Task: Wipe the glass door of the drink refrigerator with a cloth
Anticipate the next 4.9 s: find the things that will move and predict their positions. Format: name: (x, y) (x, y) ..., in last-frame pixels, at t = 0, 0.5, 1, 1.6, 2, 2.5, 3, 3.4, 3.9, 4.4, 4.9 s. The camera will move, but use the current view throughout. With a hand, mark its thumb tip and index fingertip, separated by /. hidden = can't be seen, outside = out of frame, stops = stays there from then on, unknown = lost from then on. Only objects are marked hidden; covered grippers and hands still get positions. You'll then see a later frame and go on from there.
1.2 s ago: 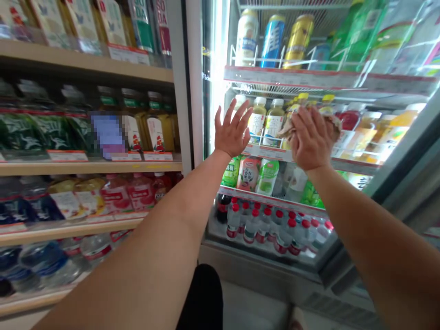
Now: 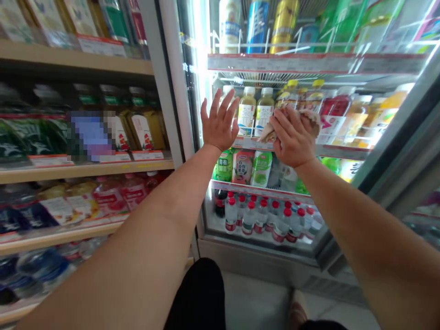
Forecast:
beige and brown cloth: (294, 126) (306, 118) (298, 126) (293, 129) (297, 130) (318, 127) (315, 137) (326, 134) (327, 140) (313, 147) (309, 152)
right hand: (276, 138)/(268, 114) (289, 127)/(295, 101) (279, 135)/(277, 110) (277, 139)/(273, 116) (282, 140)/(281, 117) (297, 139)/(295, 117) (294, 150)/(291, 128) (305, 143)/(313, 119) (306, 147)/(315, 124) (295, 156)/(296, 135) (292, 162)/(290, 142)

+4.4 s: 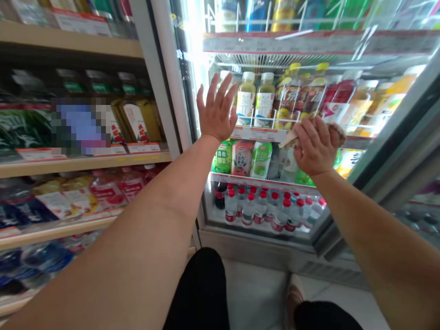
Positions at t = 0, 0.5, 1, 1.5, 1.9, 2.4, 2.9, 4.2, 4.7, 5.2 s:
beige and brown cloth: (316, 136) (311, 141) (323, 138) (311, 146) (310, 133) (296, 142) (283, 123) (292, 121) (302, 116) (287, 127)
right hand: (297, 146)/(298, 123) (293, 152)/(291, 131) (304, 146)/(315, 123) (293, 156)/(292, 135) (292, 143)/(296, 118) (282, 150)/(275, 130) (265, 141)/(256, 119) (275, 131)/(276, 105) (286, 124)/(300, 95) (271, 138)/(268, 113)

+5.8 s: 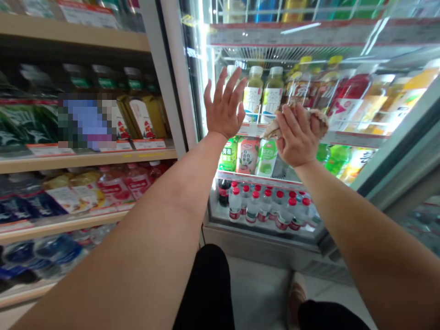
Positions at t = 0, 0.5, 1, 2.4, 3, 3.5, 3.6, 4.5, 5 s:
beige and brown cloth: (298, 124) (306, 122) (299, 123) (319, 107) (300, 108) (310, 84) (306, 87) (290, 106) (295, 101)
right hand: (280, 137)/(277, 112) (290, 130)/(294, 105) (282, 135)/(277, 109) (300, 117)/(306, 89) (287, 121)/(288, 93) (289, 103)/(285, 75) (290, 98)/(291, 66) (274, 120)/(270, 93) (280, 115)/(277, 85)

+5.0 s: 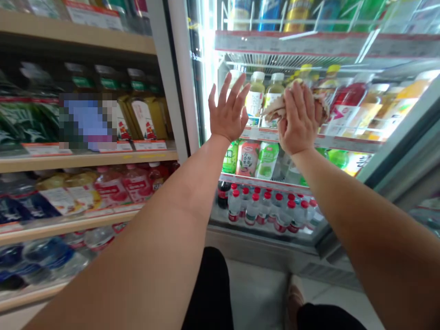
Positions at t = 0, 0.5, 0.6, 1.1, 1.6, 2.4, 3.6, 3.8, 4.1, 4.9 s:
beige and brown cloth: (296, 107) (291, 112) (298, 108) (288, 118) (290, 115) (292, 114) (290, 116) (287, 119) (293, 114) (292, 115)
right hand: (281, 119)/(280, 92) (276, 124)/(271, 99) (281, 119)/(281, 92) (271, 131)/(262, 108) (273, 128)/(267, 104) (277, 125)/(272, 102) (273, 128)/(268, 107) (271, 132)/(263, 111) (279, 125)/(275, 102) (278, 125)/(271, 104)

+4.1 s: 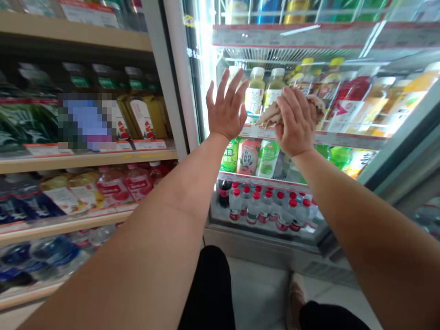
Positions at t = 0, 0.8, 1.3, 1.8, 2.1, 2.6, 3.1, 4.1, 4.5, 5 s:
beige and brown cloth: (294, 110) (292, 111) (290, 113) (283, 121) (289, 117) (287, 120) (337, 79) (335, 82) (329, 99) (332, 101)
left hand: (242, 108)/(250, 82) (245, 108)/(249, 80) (244, 108)/(250, 80) (246, 108)/(247, 81) (244, 108)/(251, 81) (243, 108)/(252, 82) (241, 106)/(245, 83) (240, 106)/(247, 82) (242, 113)/(245, 87) (272, 131)/(281, 109)
right hand: (279, 122)/(275, 98) (278, 121)/(271, 100) (273, 127)/(266, 104) (266, 137)/(255, 118) (272, 130)/(265, 109) (271, 136)/(261, 115) (314, 97)/(320, 58) (309, 101)/(311, 66) (309, 112)/(307, 81) (315, 109)/(315, 79)

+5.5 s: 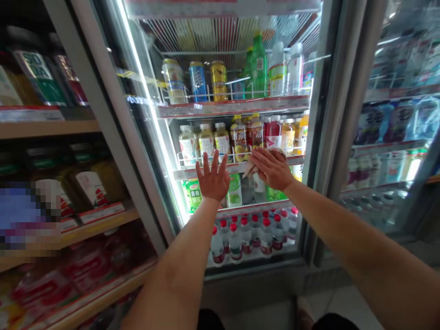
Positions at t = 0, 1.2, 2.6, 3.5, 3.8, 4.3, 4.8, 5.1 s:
beige and brown cloth: (267, 161) (286, 176) (257, 154) (277, 126) (290, 121) (266, 135) (246, 133) (254, 124)
left hand: (226, 171)/(227, 155) (226, 172)/(227, 156) (226, 171)/(227, 155) (217, 141)/(212, 120) (218, 140)/(212, 122) (215, 143)/(213, 122) stops
right hand: (258, 172)/(247, 161) (278, 180)/(267, 168) (251, 160)/(237, 148) (264, 133)/(265, 108) (281, 126)/(287, 105) (255, 146)/(245, 130) (237, 141)/(225, 126) (245, 132)/(238, 112)

